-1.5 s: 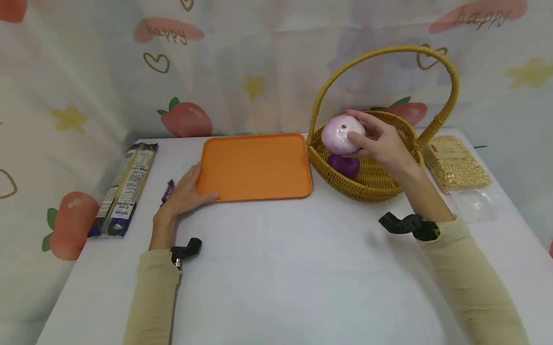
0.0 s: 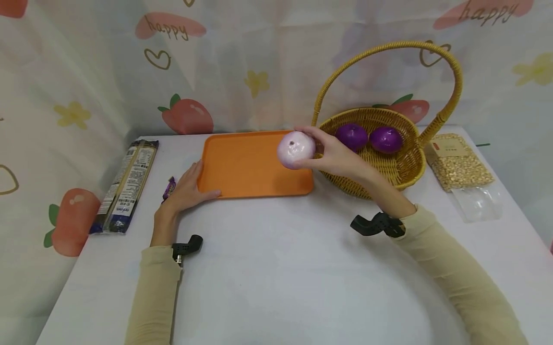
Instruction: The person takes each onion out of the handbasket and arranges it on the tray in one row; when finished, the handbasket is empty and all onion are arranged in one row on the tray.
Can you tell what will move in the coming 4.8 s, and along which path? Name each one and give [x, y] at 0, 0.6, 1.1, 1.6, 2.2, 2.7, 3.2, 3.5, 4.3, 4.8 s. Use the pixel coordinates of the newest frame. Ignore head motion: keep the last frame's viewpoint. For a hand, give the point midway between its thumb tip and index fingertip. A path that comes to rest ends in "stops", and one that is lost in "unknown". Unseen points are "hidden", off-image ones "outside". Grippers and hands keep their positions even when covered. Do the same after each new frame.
pale pink-white onion: [296, 149] [279, 151] [265, 149] [251, 148] [233, 142] [223, 138] [220, 137] [222, 137] stops
right hand: [304, 146] [284, 148] [269, 145] [255, 146] [237, 140] [228, 138] [227, 134] [230, 134] [231, 136] [232, 126]

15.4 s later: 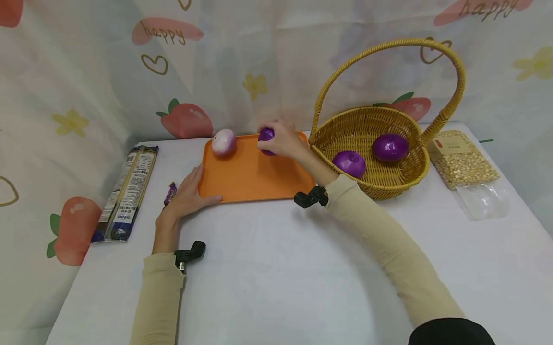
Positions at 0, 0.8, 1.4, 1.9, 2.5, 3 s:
right hand: [269, 139] [269, 136] [271, 135] [269, 132] [275, 142] [306, 156]

